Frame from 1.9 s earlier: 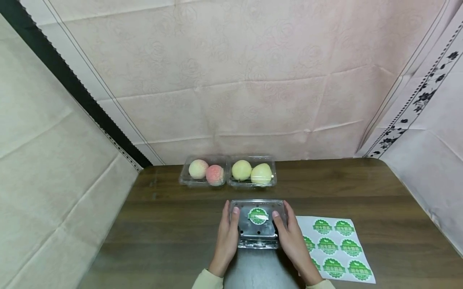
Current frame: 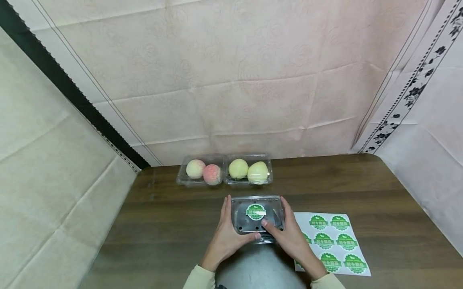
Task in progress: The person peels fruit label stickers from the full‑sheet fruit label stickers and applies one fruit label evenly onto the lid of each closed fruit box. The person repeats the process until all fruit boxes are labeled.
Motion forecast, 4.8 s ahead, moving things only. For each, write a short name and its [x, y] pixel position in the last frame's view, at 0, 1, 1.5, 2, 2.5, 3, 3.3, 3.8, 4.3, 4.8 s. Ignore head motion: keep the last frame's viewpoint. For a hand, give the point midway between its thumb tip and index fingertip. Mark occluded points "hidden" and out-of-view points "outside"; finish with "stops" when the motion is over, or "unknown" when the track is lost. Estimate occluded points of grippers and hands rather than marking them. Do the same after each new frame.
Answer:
clear box of dark fruit with green label: [257, 218] [262, 215] [264, 214] [264, 212] [262, 212] [263, 213] [263, 212] [267, 208] [273, 206] [282, 204]
left hand: [242, 213] [246, 211] [246, 209] [247, 206] [234, 205] [233, 213] [234, 211] [240, 211] [247, 213] [256, 212]
right hand: [271, 208] [297, 232] [304, 244] [301, 232] [291, 208] [291, 211] [289, 212] [294, 207] [300, 204] [309, 204]

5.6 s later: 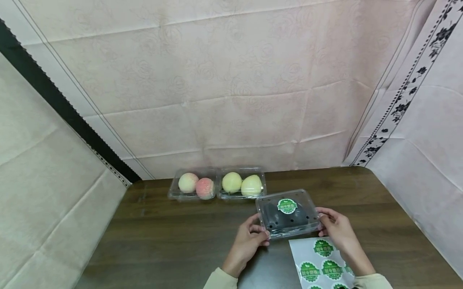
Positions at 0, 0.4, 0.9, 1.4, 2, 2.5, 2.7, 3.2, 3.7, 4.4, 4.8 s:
clear box of dark fruit with green label: [288, 214] [294, 213] [297, 210] [299, 202] [296, 193] [294, 187] [293, 184] [292, 181] stops
left hand: [264, 224] [269, 222] [273, 219] [276, 218] [277, 208] [276, 202] [276, 200] [276, 197] [274, 197] [247, 202] [231, 201]
right hand: [317, 213] [324, 213] [327, 212] [327, 209] [323, 202] [319, 197] [318, 194] [316, 191] [315, 192] [297, 199] [274, 202]

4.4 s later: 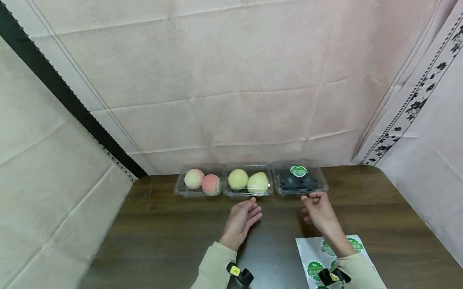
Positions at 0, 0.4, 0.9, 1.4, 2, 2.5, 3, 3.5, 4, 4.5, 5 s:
clear box of yellow pears: [248, 181] [248, 181] [248, 181] [248, 181] [248, 180] [248, 181] [248, 182] [248, 185] [249, 191] [249, 198] [251, 205]
left hand: [254, 200] [237, 199] [229, 197] [227, 195] [228, 191] [227, 191] [227, 193] [227, 197] [227, 204] [226, 213] [228, 221]
right hand: [305, 198] [281, 200] [272, 197] [269, 193] [267, 191] [267, 192] [267, 193] [267, 198] [269, 204] [270, 211] [274, 219]

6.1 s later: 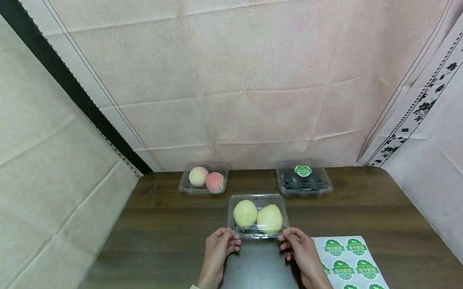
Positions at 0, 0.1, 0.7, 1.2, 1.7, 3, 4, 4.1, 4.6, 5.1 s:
clear box of yellow pears: [258, 216] [258, 217] [259, 222] [259, 223] [260, 224] [262, 230] stops
left hand: [233, 233] [233, 234] [233, 239] [230, 233] [240, 224] [241, 233] stops
right hand: [282, 231] [282, 232] [284, 242] [287, 235] [279, 227] [281, 235] [307, 239] [315, 239] [336, 245] [337, 247]

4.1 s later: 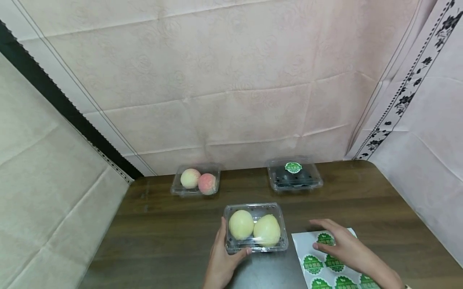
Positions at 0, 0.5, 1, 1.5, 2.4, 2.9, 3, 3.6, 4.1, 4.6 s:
white sheet of green fruit labels: [334, 262] [334, 262] [334, 260] [327, 262] [318, 261] [320, 260] [320, 259] [286, 253] [274, 256] [278, 261]
round green fruit label sticker: [326, 240] [326, 240] [326, 239] [326, 241] [318, 238] [315, 236] [315, 236] [283, 240] [271, 242] [270, 245]
right hand: [308, 234] [328, 238] [329, 240] [330, 241] [331, 237] [325, 237] [325, 237] [295, 237] [283, 241] [295, 243]

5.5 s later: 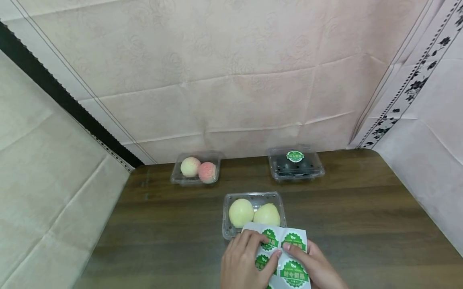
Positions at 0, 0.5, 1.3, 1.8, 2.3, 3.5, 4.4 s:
white sheet of green fruit labels: [274, 258] [266, 259] [270, 266] [275, 268] [275, 267] [280, 249] [309, 244]
round green fruit label sticker: [270, 239] [263, 247] [267, 252] [270, 255] [270, 252] [272, 227] [272, 227]
left hand: [273, 248] [270, 254] [270, 259] [274, 260] [276, 259] [271, 233] [262, 231]
right hand: [280, 242] [274, 249] [279, 256] [285, 256] [285, 253] [291, 228] [319, 223]

